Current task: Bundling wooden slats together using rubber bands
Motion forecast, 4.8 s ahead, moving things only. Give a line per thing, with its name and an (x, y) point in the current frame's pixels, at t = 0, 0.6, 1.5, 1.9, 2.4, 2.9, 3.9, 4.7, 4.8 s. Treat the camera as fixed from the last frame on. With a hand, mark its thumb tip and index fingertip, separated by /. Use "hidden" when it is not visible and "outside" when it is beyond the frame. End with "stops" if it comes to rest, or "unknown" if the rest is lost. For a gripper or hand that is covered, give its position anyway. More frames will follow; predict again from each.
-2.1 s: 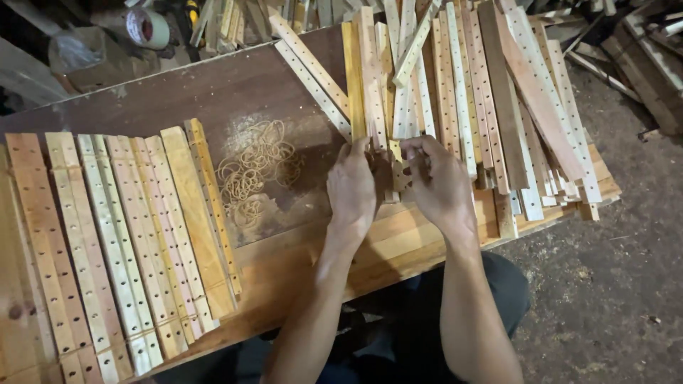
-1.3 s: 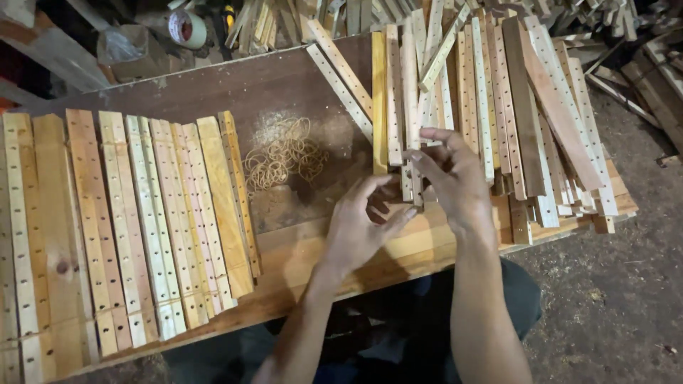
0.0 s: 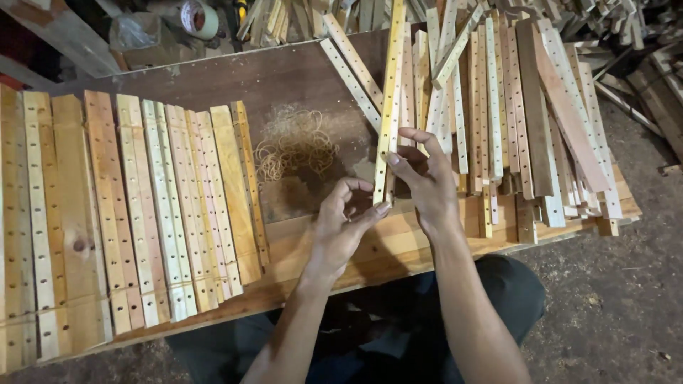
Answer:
bundle of yellow and pink drilled slats: (392, 105) (375, 107) (378, 105) (448, 138) (400, 181) (334, 226) (333, 189) stops
left hand: (394, 209)/(377, 188) (389, 224)/(370, 200) (385, 230)/(368, 214) (402, 269)/(385, 251) (392, 234)/(381, 222) (308, 164)/(322, 167) (289, 128)/(316, 133) (305, 132)/(315, 118) (306, 133)/(315, 120)
right hand: (391, 154)/(401, 131) (381, 169)/(394, 133) (378, 169)/(388, 143) (477, 131)/(466, 130) (404, 147)/(408, 130) (330, 206)/(334, 199) (348, 191)/(346, 177) (338, 198)/(342, 180) (339, 198)/(345, 180)

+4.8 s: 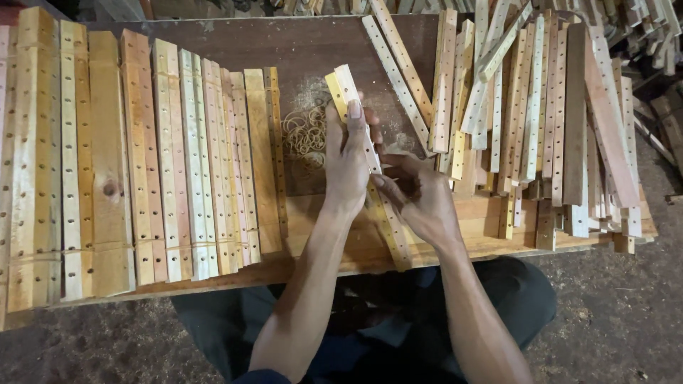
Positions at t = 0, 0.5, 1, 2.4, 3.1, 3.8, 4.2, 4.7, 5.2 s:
bundle of yellow and pink drilled slats: (370, 171) (374, 172) (371, 176) (335, 222) (328, 223) (326, 225) (334, 222) (333, 220) (331, 213)
tan rubber band: hidden hidden hidden hidden hidden hidden (364, 155) (368, 164) (349, 160)
left hand: (354, 107)/(361, 96) (355, 105)/(367, 97) (354, 108)/(362, 101) (343, 157)/(323, 143) (344, 157)/(331, 143) (344, 159)/(336, 151) (372, 156)/(353, 143) (354, 165)/(350, 154) (350, 147)/(337, 140)
right hand: (374, 180)/(380, 163) (378, 188)/(380, 162) (375, 190)/(375, 168) (347, 147)/(353, 143) (360, 161)/(360, 151) (356, 151)/(354, 148) (368, 156)/(364, 151) (382, 146)/(377, 142) (353, 163)/(356, 158)

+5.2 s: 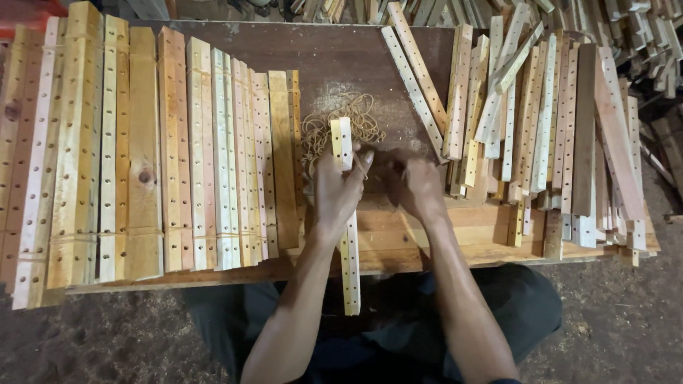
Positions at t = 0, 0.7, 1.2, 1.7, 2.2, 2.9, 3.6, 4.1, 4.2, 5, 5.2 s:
bundle of yellow and pink drilled slats: (347, 217) (352, 212) (357, 215) (359, 216) (359, 214) (386, 219) (390, 218) (384, 210) (395, 212) (408, 228) (412, 231)
tan rubber band: (366, 165) (374, 168) (395, 162) (410, 150) (400, 156) (444, 159) (430, 177) (428, 155) (442, 173) (439, 183) (439, 184)
left hand: (369, 153)/(355, 146) (369, 163)/(348, 153) (398, 165)/(378, 150) (400, 172)/(390, 161) (390, 164)/(385, 155) (432, 206)/(420, 166) (430, 209)/(414, 180) (410, 170)/(369, 143) (435, 176)/(410, 160) (450, 211)/(428, 174) (446, 198)/(430, 193)
right hand: (369, 169)/(371, 164) (381, 212)/(388, 207) (400, 167)/(399, 157) (436, 144)/(444, 134) (406, 175)/(401, 174) (448, 169)/(444, 145) (431, 192)/(442, 154) (481, 175)/(480, 143) (465, 168)/(483, 131) (441, 182)/(450, 158) (445, 173)/(451, 149)

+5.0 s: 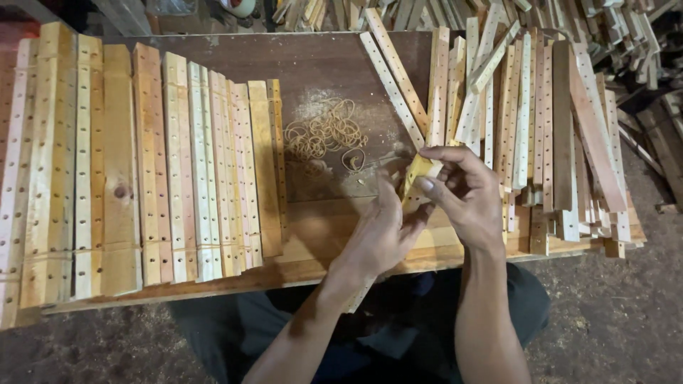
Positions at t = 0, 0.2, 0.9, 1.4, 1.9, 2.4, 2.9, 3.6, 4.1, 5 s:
bundle of yellow and pink drilled slats: (388, 229) (392, 232) (373, 183) (386, 170) (436, 211) (358, 241) (320, 239) (321, 240) (346, 244) (348, 224)
tan rubber band: (416, 183) (416, 184) (354, 141) (292, 160) (369, 292) (336, 321) (322, 318) (312, 320) (313, 318) (341, 303)
tan rubber band: hidden hidden hidden hidden hidden hidden hidden (352, 157) (379, 162) (377, 178)
left hand: (428, 211)/(406, 175) (422, 198)/(407, 194) (367, 144)/(355, 115) (302, 170)/(287, 143) (400, 257)/(412, 210) (385, 201)/(382, 183) (319, 185)/(326, 188) (330, 194)/(329, 180) (370, 209)/(344, 184) (366, 177)/(341, 146)
right hand: (418, 183)/(426, 158) (422, 173)/(426, 149) (389, 231)/(378, 167) (476, 171)/(484, 142) (499, 147)/(519, 117) (391, 170)/(386, 146) (339, 184)/(334, 177) (355, 163)/(353, 157) (397, 166)/(394, 169) (413, 201)/(410, 214)

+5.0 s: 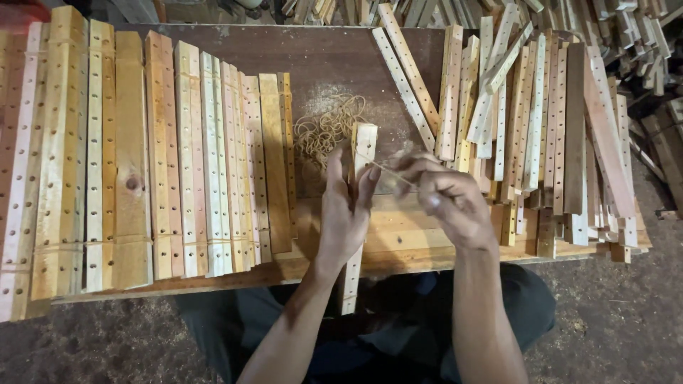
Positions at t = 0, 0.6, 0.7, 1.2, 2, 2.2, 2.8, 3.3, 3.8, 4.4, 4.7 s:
bundle of yellow and pink drilled slats: (357, 219) (396, 211) (398, 211) (419, 211) (391, 225) (385, 229) (352, 190) (328, 161) (286, 158) stops
tan rubber band: (349, 299) hidden hidden hidden (355, 303) (358, 311) (352, 291) hidden hidden hidden hidden
tan rubber band: (388, 173) (454, 153) (448, 156) (438, 188) (413, 176) (406, 170) (338, 124) (299, 97) hidden hidden hidden
left hand: (378, 171)/(352, 140) (423, 204)/(408, 164) (429, 205)/(408, 167) (444, 216)/(418, 167) (415, 203)/(389, 154) (408, 201)/(385, 154) (346, 162)/(329, 124) (329, 230)/(297, 174) (326, 231)/(297, 188) (336, 231)/(312, 190) (335, 234)/(313, 197)
right hand: (424, 197)/(421, 211) (439, 163)/(442, 129) (426, 174)/(435, 134) (431, 174)/(431, 162) (426, 166)/(413, 170) (408, 178)/(398, 176) (355, 225)/(350, 178) (334, 173)/(334, 160) (302, 172)/(306, 141) (297, 176)/(294, 144) (289, 170)/(289, 144)

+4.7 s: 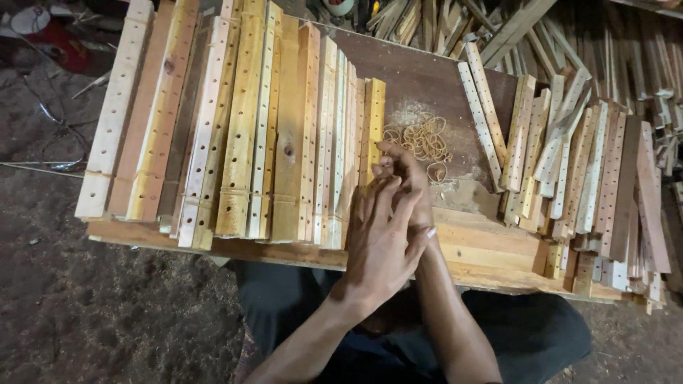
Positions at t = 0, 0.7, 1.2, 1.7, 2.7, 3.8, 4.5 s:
pale cream drilled slat: (571, 114) (571, 114) (571, 114) (571, 114) (583, 113) (600, 134) (617, 145)
whitish drilled slat: (558, 126) (558, 126) (558, 126) (558, 126) (558, 126) (558, 126) (590, 126)
left hand: (432, 231)/(420, 194) (426, 224)/(415, 189) (427, 223)/(420, 192) (484, 217)/(474, 183) (570, 131)/(546, 130) (546, 183)/(548, 187) (550, 166)/(539, 167)
right hand: (381, 167)/(382, 144) (368, 168)/(371, 146) (384, 176)/(382, 149) (442, 190)/(436, 174) (553, 180)/(542, 177) (581, 175)/(591, 157) (600, 184)/(613, 168)

